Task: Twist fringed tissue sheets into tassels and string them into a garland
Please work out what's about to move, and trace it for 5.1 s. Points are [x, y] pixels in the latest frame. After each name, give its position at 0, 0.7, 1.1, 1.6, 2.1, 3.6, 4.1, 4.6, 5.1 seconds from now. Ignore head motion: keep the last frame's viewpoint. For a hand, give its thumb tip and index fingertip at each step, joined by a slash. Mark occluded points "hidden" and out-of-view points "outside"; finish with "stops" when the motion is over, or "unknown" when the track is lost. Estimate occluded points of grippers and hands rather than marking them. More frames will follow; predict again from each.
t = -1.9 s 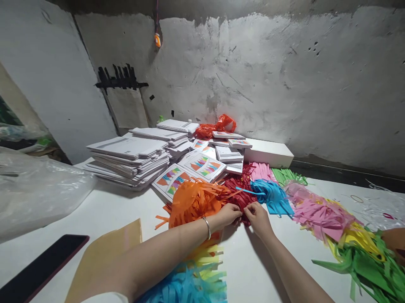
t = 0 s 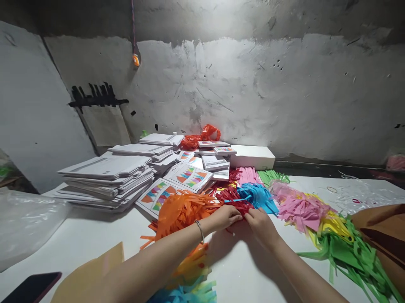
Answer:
stack of dark red fringed tissue: [230, 200] [223, 171] [237, 199] stops
red fringed tissue sheets: hidden [308, 239] outside outside outside outside outside outside outside
left hand: [243, 218]/[241, 221] [221, 160]/[221, 159] outside/[341, 302] outside unknown
right hand: [243, 220]/[246, 221] [341, 266]/[334, 264] outside unknown

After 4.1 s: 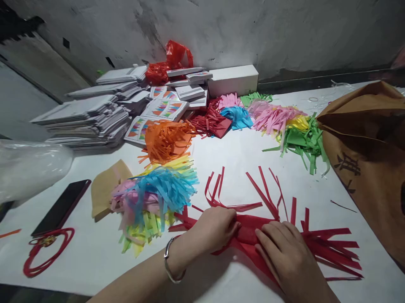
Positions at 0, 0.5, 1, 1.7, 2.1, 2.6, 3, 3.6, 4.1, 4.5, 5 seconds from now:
red fringed tissue sheets: [249, 236] [251, 246] [251, 249] [251, 250] [253, 250] [254, 249] [248, 252] [252, 249] [254, 252] [254, 252] [261, 242]
left hand: [236, 223]/[230, 229] [244, 243]/[243, 245] [233, 226]/[230, 235] [241, 231]/[242, 233] [236, 238]/[238, 242] [234, 225]/[235, 228] [242, 233]/[236, 240] [239, 235]/[239, 240] [243, 235]/[241, 239] [252, 241]/[245, 245] [244, 251]/[257, 232]
right hand: [268, 242]/[255, 234] [268, 253]/[251, 240] [272, 230]/[269, 242] [260, 236]/[253, 244] [278, 245]/[262, 242] [273, 228]/[271, 229] [256, 235]/[249, 245] [274, 240]/[260, 241] [269, 229]/[261, 235] [265, 236]/[257, 241] [377, 199]/[372, 194]

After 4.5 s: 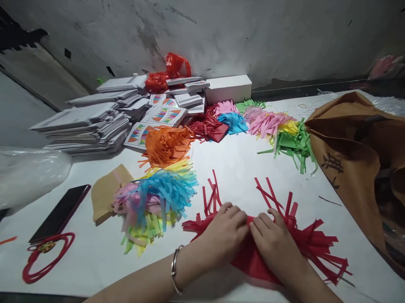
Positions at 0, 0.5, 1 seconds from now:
red fringed tissue sheets: [251, 246] [258, 237] [254, 218]
small bunch of red fringed tissue: hidden [316, 195] outside
left hand: [250, 235]/[243, 240] [242, 247]/[254, 229] [266, 250]/[266, 263]
right hand: [261, 230]/[254, 236] [353, 190]/[350, 187] outside

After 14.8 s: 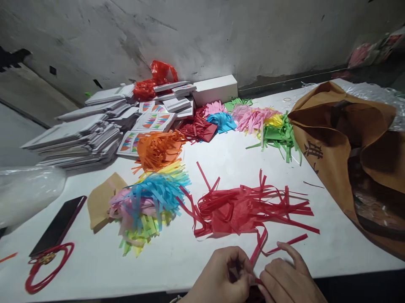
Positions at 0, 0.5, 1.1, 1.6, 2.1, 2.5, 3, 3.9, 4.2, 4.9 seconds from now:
red fringed tissue sheets: [233, 212] [233, 212] [233, 212] [227, 213] [228, 210] [232, 208] [228, 217] [230, 219] [231, 219] [226, 227]
small bunch of red fringed tissue: [256, 288] [256, 289] [245, 259] [125, 175] stops
left hand: [255, 285]/[250, 278] [246, 272]/[241, 281] [186, 245]/[187, 251] unknown
right hand: [267, 278]/[263, 288] [273, 279]/[267, 289] [260, 279]/[255, 252] [254, 235]/[237, 226] [257, 236]/[243, 228] [246, 229]/[240, 218] [267, 240]/[252, 223] [251, 213]/[249, 216] [251, 213]/[248, 212] [245, 240]/[234, 235]

